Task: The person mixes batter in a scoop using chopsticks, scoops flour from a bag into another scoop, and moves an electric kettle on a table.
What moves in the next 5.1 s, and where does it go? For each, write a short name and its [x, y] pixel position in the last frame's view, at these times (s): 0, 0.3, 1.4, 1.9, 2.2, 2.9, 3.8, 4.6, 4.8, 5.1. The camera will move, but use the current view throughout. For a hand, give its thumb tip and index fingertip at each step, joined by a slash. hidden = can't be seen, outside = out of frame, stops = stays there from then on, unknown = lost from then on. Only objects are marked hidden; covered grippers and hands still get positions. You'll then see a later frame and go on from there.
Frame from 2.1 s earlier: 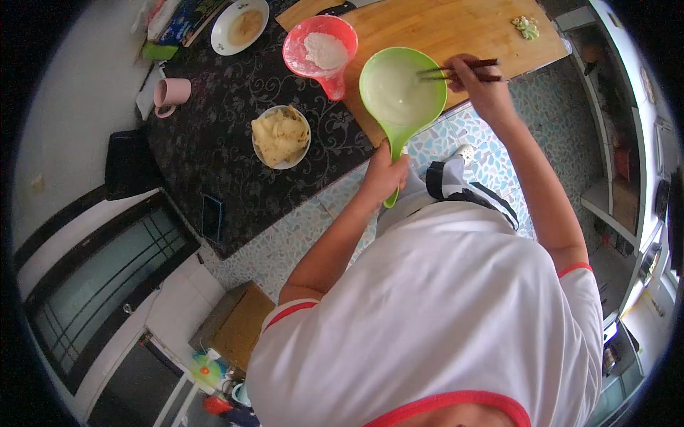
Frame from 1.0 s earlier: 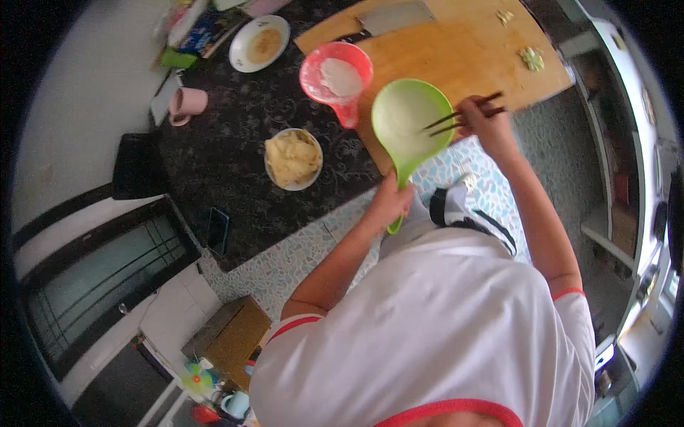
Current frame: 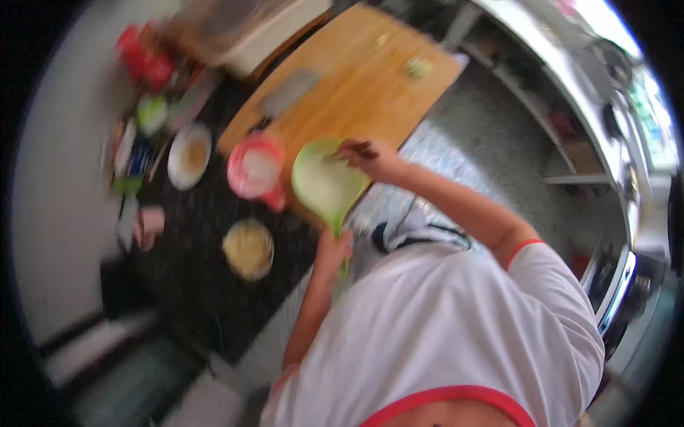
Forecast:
pair of dark brown chopsticks: [351, 153] [350, 152] [373, 145] [374, 142] [354, 154] [335, 162] [359, 165] [367, 158] [358, 167] [359, 161]
right hand: [344, 154]/[341, 156] [345, 151]/[347, 157] [370, 132]/[367, 141] [363, 144]/[363, 148] [346, 150]/[345, 154] [326, 158]/[327, 161] [350, 160]/[348, 162] [360, 140]/[362, 145] [350, 152]/[354, 157] [354, 145]/[356, 150]

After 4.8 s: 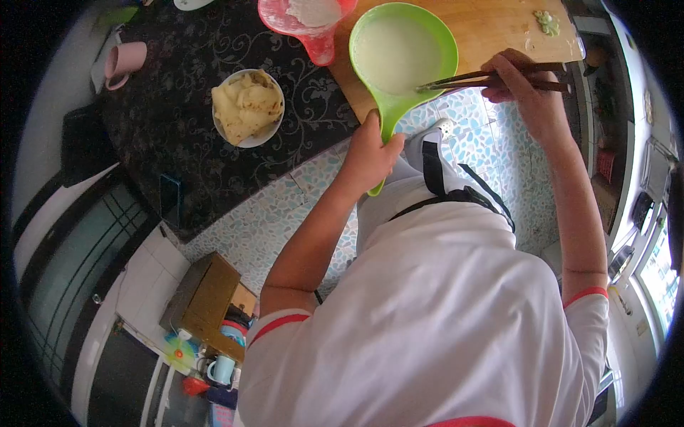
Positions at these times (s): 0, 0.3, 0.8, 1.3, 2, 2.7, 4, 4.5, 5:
pair of dark brown chopsticks: [492, 79] [493, 72] [506, 68] [511, 52] [466, 50] [518, 57] [504, 42] [512, 43] [480, 28]
right hand: [498, 57]/[489, 63] [505, 52]/[494, 57] [504, 49]/[499, 53] [513, 34]/[507, 42] [460, 36]/[459, 44] [525, 42]/[511, 42] [500, 23]/[492, 30] [500, 21]/[495, 30] [481, 15]/[469, 14]

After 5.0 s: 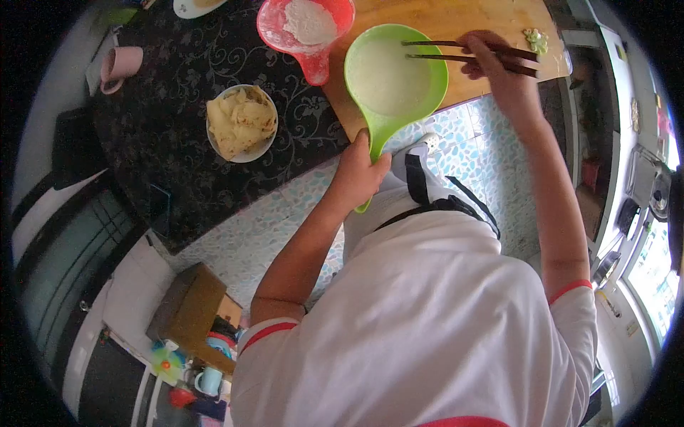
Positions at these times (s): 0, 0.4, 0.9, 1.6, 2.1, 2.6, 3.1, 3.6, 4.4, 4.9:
pair of dark brown chopsticks: [470, 53] [469, 97] [483, 99] [477, 82] [479, 84] [491, 81] [473, 85] [479, 98] [469, 99] [484, 84]
right hand: [472, 41]/[460, 39] [475, 81]/[463, 89] [489, 82]/[477, 89] [491, 68]/[477, 72] [488, 70]/[476, 73] [502, 67]/[488, 69] [478, 68]/[469, 75] [484, 77]/[477, 86] [469, 79]/[463, 91] [495, 70]/[483, 74]

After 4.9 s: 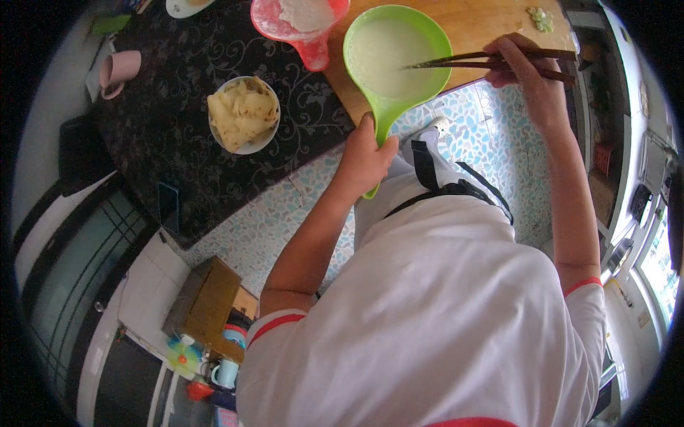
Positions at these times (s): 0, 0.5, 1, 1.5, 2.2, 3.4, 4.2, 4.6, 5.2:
pair of dark brown chopsticks: [489, 61] [497, 66] [485, 66] [484, 67] [509, 68] [504, 51] [494, 49] [495, 39] [505, 38]
right hand: [500, 46]/[487, 51] [505, 46]/[492, 48] [492, 45]/[479, 50] [499, 47]/[485, 52] [516, 47]/[504, 47] [511, 34]/[501, 41] [501, 34]/[486, 36] [492, 26]/[483, 24] [505, 25]/[497, 31]

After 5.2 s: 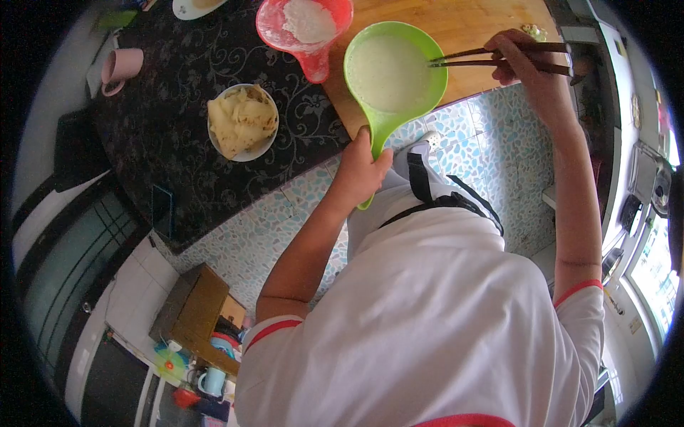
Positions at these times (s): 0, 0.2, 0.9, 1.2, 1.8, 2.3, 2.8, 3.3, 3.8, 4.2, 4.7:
pair of dark brown chopsticks: [499, 57] [485, 76] [445, 76] [452, 79] [441, 75] [482, 71] [468, 89] [436, 93] [476, 70] [455, 61] [485, 69]
right hand: [499, 44]/[492, 50] [482, 55]/[475, 62] [441, 65]/[434, 64] [452, 62]/[445, 65] [444, 66]/[436, 65] [469, 58]/[460, 63] [464, 79]/[456, 81] [432, 80]/[424, 80] [462, 60]/[451, 64] [460, 53]/[449, 55] [473, 53]/[463, 62]

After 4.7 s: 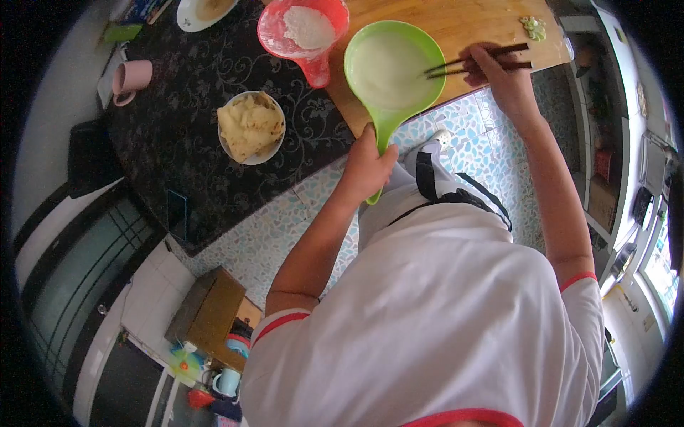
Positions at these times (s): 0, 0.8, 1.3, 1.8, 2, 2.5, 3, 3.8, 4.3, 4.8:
green plastic scoop of batter: [393, 74] [410, 74] [407, 76] [418, 68] [420, 66] stops
pair of dark brown chopsticks: [478, 63] [367, 106] [349, 101] [362, 95] [367, 91] [371, 57] [368, 54] [437, 95] [491, 117] [389, 35]
left hand: [396, 148]/[387, 139] [373, 89]/[378, 90] [339, 81]/[352, 86] [349, 68]/[357, 76] [354, 58]/[361, 67] [378, 46]/[377, 53] [371, 42]/[368, 49] [449, 120]/[451, 109] [501, 111]/[491, 106] [417, 16]/[392, 22]
right hand: [465, 48]/[456, 58] [398, 133]/[401, 116] [382, 150]/[378, 153] [406, 140]/[403, 140] [429, 132]/[425, 135] [449, 128]/[444, 127] [448, 130]/[444, 130] [445, 133]/[441, 129] stops

